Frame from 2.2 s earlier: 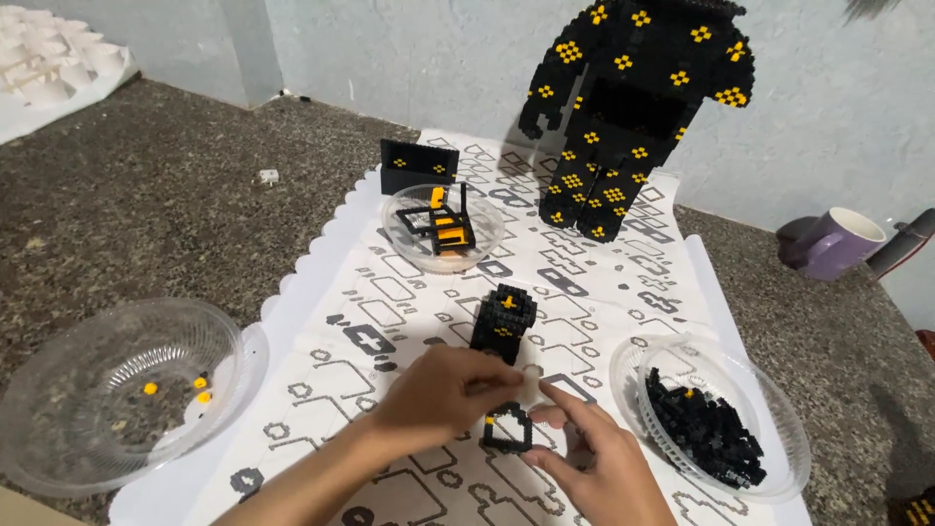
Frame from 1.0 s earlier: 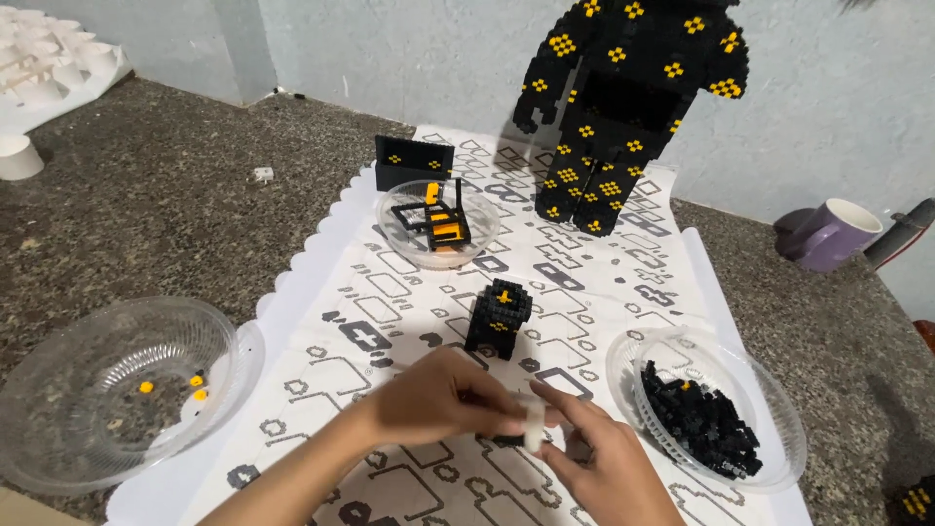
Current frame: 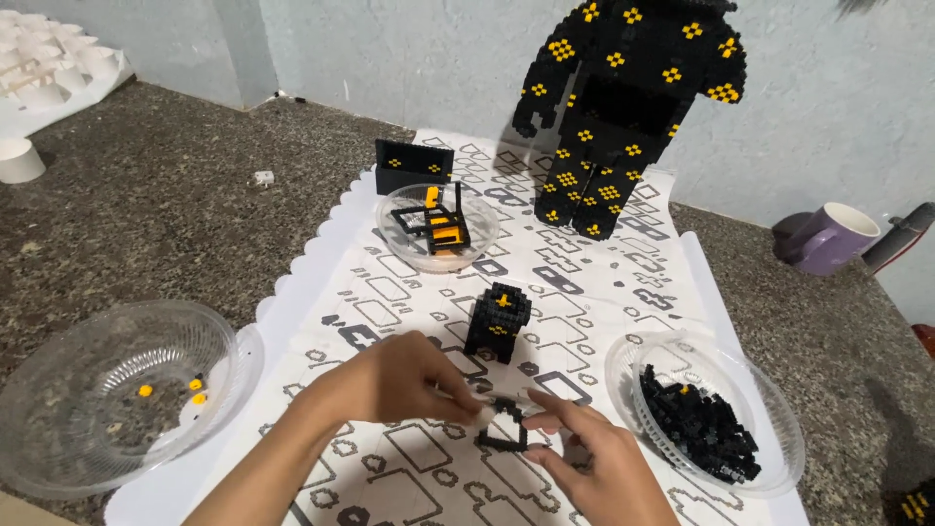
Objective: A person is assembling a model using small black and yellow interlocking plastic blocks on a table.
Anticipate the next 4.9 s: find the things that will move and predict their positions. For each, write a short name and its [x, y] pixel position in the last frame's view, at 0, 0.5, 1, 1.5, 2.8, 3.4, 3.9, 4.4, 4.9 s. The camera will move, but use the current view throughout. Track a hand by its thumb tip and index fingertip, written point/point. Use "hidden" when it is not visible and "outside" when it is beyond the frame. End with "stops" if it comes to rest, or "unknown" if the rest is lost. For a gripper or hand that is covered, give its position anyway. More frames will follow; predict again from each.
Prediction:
small mallet with white head and wooden handle: [484, 415] [501, 389] [481, 388] [497, 410] [514, 383] [517, 391] [522, 405] [531, 416] [529, 424]
left hand: [479, 423]/[480, 420] [484, 395]/[486, 386] [478, 399]/[479, 395] [490, 418]/[490, 417] [505, 386]/[510, 376] [516, 390]/[507, 411] [517, 408]/[521, 405] [526, 423]/[529, 431] [517, 432]/[526, 422]
right hand: [528, 450]/[525, 392] [526, 444]/[523, 391] [528, 447]/[527, 395] [528, 445]/[523, 396] [526, 448]/[527, 391] [525, 450]/[536, 377] [522, 462]/[564, 356] [524, 466]/[549, 369] [523, 467]/[544, 374]

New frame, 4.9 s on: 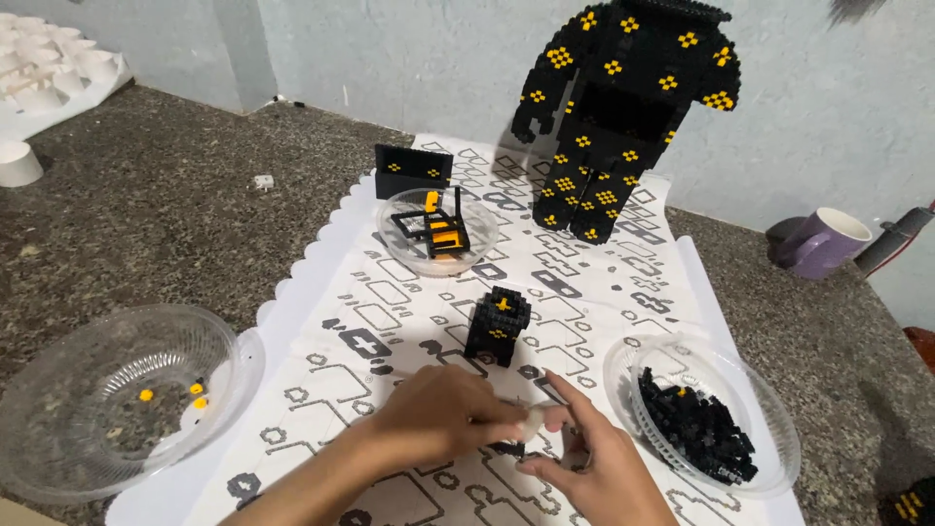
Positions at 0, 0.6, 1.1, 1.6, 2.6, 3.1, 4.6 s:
small mallet with white head and wooden handle: [532, 424] [512, 383] [505, 380] hidden hidden hidden [404, 385]
square black block frame with one yellow block: [507, 443] [502, 427] [517, 419] [520, 411] [528, 426] [529, 424] [533, 416]
left hand: [520, 432]/[528, 422] [500, 379]/[503, 382] [497, 371]/[502, 363] [513, 400]/[523, 390] [521, 413]/[528, 411] [524, 409]/[531, 406] [527, 404]/[516, 406]
right hand: [525, 467]/[545, 375] [517, 453]/[536, 376] [538, 442]/[548, 383] [546, 428]/[554, 376] [554, 414]/[541, 398] [559, 408]/[542, 393] [554, 415]/[544, 393]

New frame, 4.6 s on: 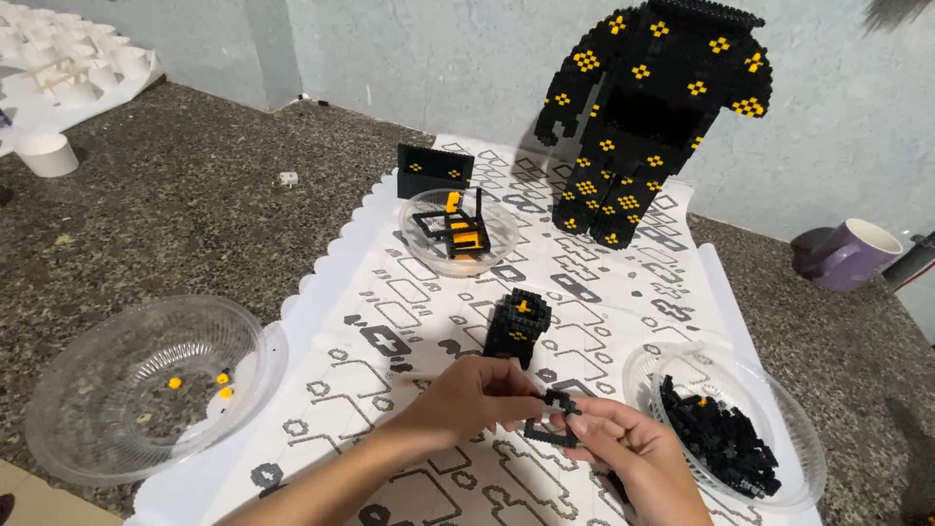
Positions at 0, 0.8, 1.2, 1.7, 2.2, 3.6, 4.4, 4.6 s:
small mallet with white head and wooden handle: [425, 383] hidden hidden hidden hidden [520, 377] stops
square black block frame with one yellow block: [552, 419] [553, 406] [550, 408] [546, 412] [544, 416] [547, 435] stops
left hand: [547, 407]/[535, 409] [541, 394]/[538, 403] [538, 395]/[536, 400] [539, 400]/[536, 403] [531, 391]/[534, 408] [483, 342]/[490, 341] [414, 306]/[397, 330] [468, 326]/[477, 341]
right hand: [574, 419]/[563, 397] [574, 422]/[568, 403] [564, 435]/[566, 403] [555, 435]/[562, 394] [560, 432]/[559, 398] [554, 434]/[547, 415] [557, 432]/[554, 414] [613, 418]/[598, 396]

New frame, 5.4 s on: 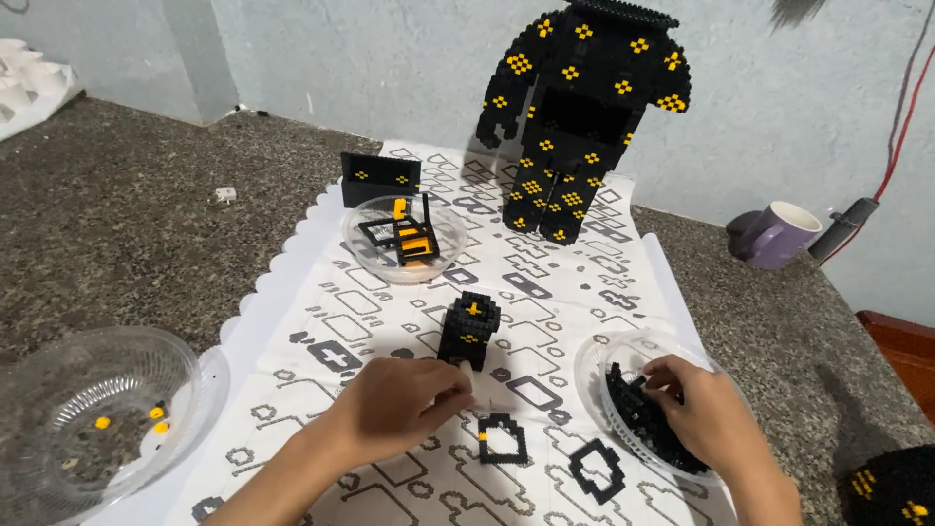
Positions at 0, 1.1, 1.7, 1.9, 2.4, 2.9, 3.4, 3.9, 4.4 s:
left hand: [468, 398]/[461, 402] [476, 415]/[466, 419] [472, 407]/[464, 413] [473, 409]/[467, 413] [474, 409]/[467, 415] [474, 409]/[465, 416] [475, 411]/[466, 419] [479, 415]/[472, 417] [478, 411]/[462, 421]
right hand: [658, 395]/[644, 377] [656, 389]/[651, 376] [649, 372]/[652, 340] [647, 367]/[648, 337] [663, 367]/[666, 335] [674, 394]/[658, 379] [683, 434]/[658, 403] [669, 416]/[660, 381] [679, 420]/[667, 374]

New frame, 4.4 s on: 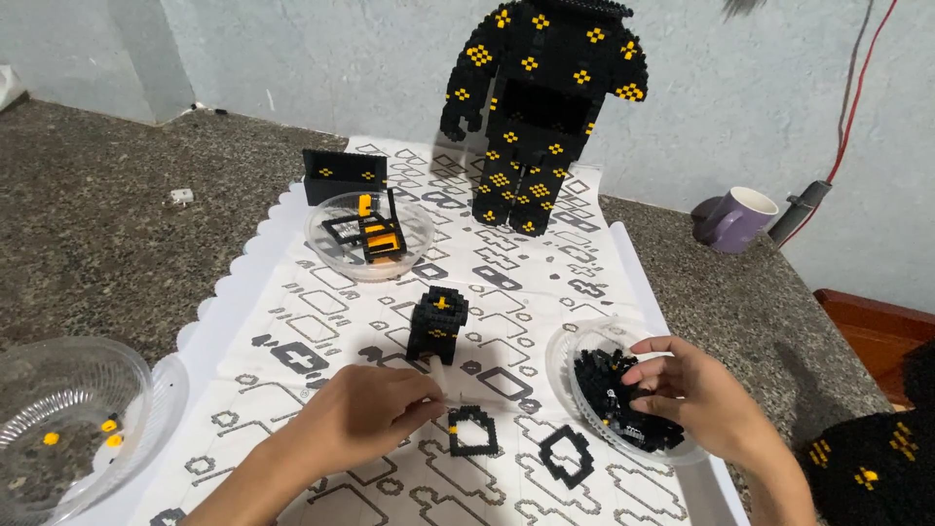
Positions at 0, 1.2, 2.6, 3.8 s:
right hand: [643, 401]/[630, 358] [631, 408]/[630, 373] [630, 416]/[618, 380] [643, 413]/[626, 361]

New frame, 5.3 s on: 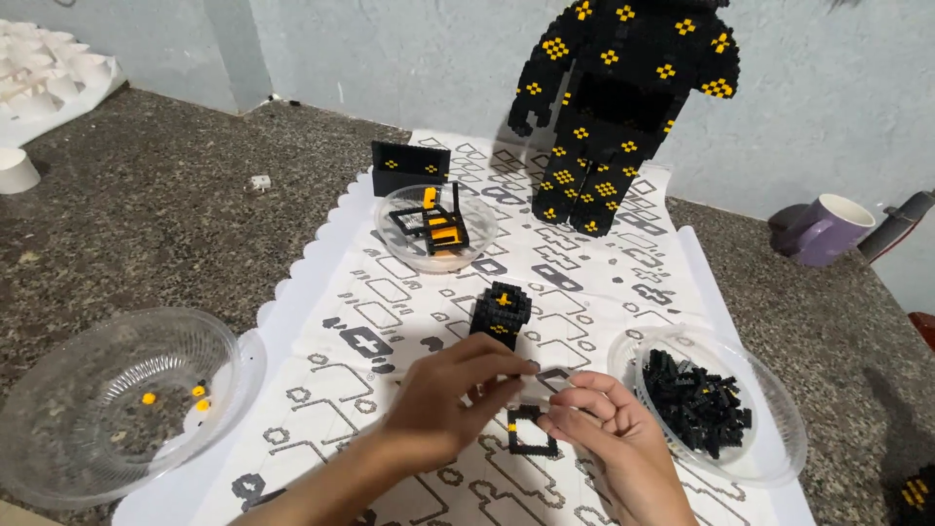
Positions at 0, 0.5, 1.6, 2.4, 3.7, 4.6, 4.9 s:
tiny yellow block: hidden hidden hidden hidden [706, 385] [600, 405] [578, 406]
left hand: [520, 383]/[535, 368] [529, 398]/[535, 390] [521, 388]/[533, 383] [598, 400]/[608, 380] [553, 409]/[560, 390] [587, 423]/[597, 398] [571, 409]/[583, 400]
right hand: [559, 417]/[566, 383] [559, 419]/[573, 372] [752, 381]/[746, 370] [706, 405]/[705, 384] [703, 395]/[715, 367] [613, 415]/[617, 371] [590, 408]/[593, 370]

